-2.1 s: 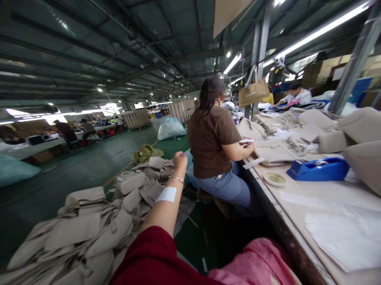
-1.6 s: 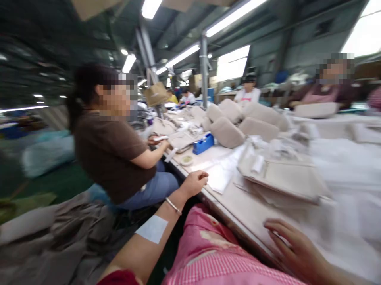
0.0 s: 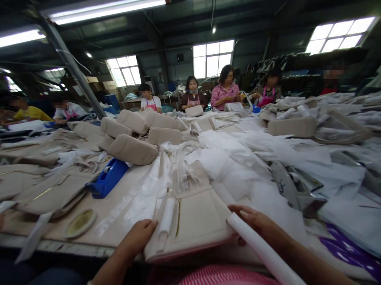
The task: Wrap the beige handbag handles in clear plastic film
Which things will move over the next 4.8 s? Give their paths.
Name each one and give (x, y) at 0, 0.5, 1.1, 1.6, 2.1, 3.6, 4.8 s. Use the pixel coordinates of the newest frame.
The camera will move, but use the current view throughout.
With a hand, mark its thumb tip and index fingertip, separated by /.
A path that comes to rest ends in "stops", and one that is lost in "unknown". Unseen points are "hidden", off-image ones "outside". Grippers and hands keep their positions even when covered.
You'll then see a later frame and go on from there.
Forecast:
beige handbag: (192, 219) (190, 216) (191, 208) (198, 192) (193, 175) hidden (193, 202)
left hand: (159, 217)/(157, 226) (167, 176)/(166, 177) (185, 149)/(185, 151) (190, 164)/(190, 172) (186, 153)/(186, 157) (205, 147)/(207, 139) (195, 125)/(190, 116)
right hand: (243, 211)/(229, 209) (227, 204)/(221, 192) (202, 173)/(200, 171) (194, 114)/(185, 117) (236, 63)/(239, 58) (202, 139)/(208, 144) (200, 123)/(205, 131)

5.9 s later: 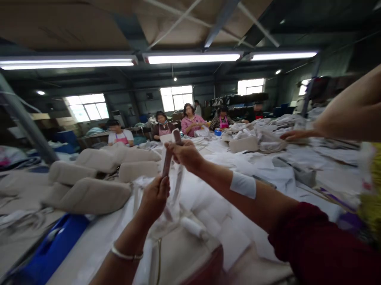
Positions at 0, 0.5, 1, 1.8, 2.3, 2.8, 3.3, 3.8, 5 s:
beige handbag: (185, 253) (184, 260) (183, 260) (177, 235) (148, 212) (206, 137) (208, 147) stops
beige handbag: hidden hidden hidden hidden hidden (94, 137) (94, 137) (94, 137) (189, 253)
left hand: (167, 177)/(165, 187) (158, 162)/(158, 173) (174, 163)/(168, 152) unknown
right hand: (159, 140)/(172, 151) (155, 137)/(167, 142) (152, 146)/(154, 150) (197, 228)/(198, 229) (181, 196)/(180, 194) (213, 128)/(212, 132) (202, 280)/(189, 277) (204, 242)/(192, 229) (203, 226)/(198, 211)

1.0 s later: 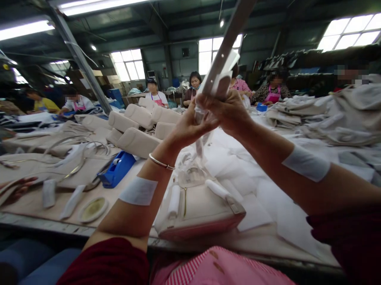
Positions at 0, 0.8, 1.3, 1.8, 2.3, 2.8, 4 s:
beige handbag: (199, 207) (196, 190) (176, 166) (248, 109) (246, 122) stops
beige handbag: hidden hidden hidden (138, 88) (138, 88) (138, 88) (209, 206)
right hand: (199, 98)/(201, 103) (221, 191)/(222, 193) (215, 160)/(213, 159) (271, 93)/(264, 100) (217, 227)/(207, 221) (223, 203)/(213, 190) (226, 192)/(222, 179)

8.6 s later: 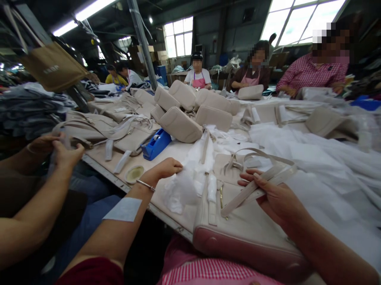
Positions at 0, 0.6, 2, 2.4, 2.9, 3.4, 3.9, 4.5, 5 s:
beige handbag: (247, 218) (251, 222) (260, 235) (234, 220) (247, 217) (275, 250) (272, 247) (275, 245) (289, 259)
clear plastic film sleeve: (185, 184) (188, 169) (192, 211) (188, 201) (203, 189) (254, 174) (240, 189) (245, 176) (223, 172)
left hand: (181, 171)/(182, 174) (185, 159)/(182, 161) (159, 259)/(166, 244) (150, 173)/(139, 171) (195, 165)/(187, 166) (249, 173)/(244, 181) (259, 181)/(246, 178) (255, 176)/(242, 179) (247, 180)/(231, 181)
right hand: (253, 174)/(249, 171) (258, 173)/(250, 171) (268, 175)/(257, 175) (262, 186)/(256, 183) (265, 178)/(257, 176) (314, 182)/(288, 182) (281, 178)/(261, 177) (281, 187)/(258, 185) outside/(352, 149)

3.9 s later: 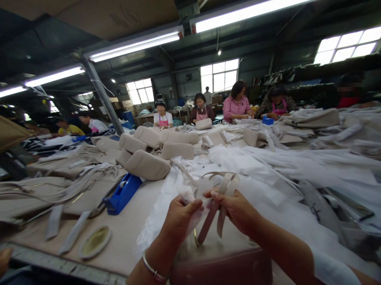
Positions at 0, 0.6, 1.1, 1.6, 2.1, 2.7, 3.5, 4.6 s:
clear plastic film sleeve: (193, 212) (194, 199) (180, 202) (183, 201) (192, 198) (196, 196) (209, 203) (227, 209)
left hand: (203, 200)/(200, 201) (200, 196)/(196, 202) (198, 202)/(189, 208) (197, 202)/(185, 209) (202, 199)/(193, 211) (200, 197)/(194, 188) (215, 203)/(219, 213) (178, 192)/(183, 200)
right hand: (212, 192)/(207, 196) (209, 200)/(205, 204) (237, 162)/(231, 164) (228, 160)/(226, 163) (204, 192)/(204, 193) (214, 171)/(201, 182) (212, 167)/(194, 181) (215, 170)/(216, 172)

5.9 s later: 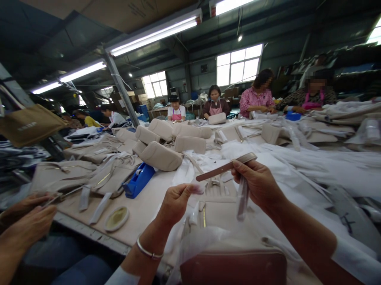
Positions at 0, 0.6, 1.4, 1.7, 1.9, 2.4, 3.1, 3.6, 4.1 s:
beige handbag: (231, 241) (231, 244) (227, 245) (225, 246) (226, 248) (220, 250) (179, 254) (227, 246) (229, 240)
clear plastic film sleeve: (242, 202) (229, 210) (204, 199) (190, 205) (185, 215) (172, 242) (168, 258) (166, 268) (170, 255)
clear plastic film sleeve: (193, 198) (193, 204) (197, 204) (181, 210) hidden hidden hidden (159, 271) (164, 265)
left hand: (195, 186)/(200, 191) (200, 185)/(205, 193) (203, 203)/(208, 207) (190, 207)/(196, 203) (183, 210)/(189, 208) (169, 227)/(175, 234) (137, 252)/(143, 239) (183, 204)/(183, 204) (199, 179)/(199, 179)
right hand: (234, 162)/(234, 167) (217, 173)/(217, 179) (223, 159)/(211, 167) (203, 176)/(189, 174) (179, 212)/(166, 196) (170, 208)/(155, 200) (140, 264)/(129, 233) (181, 194)/(174, 195) (199, 177)/(195, 184)

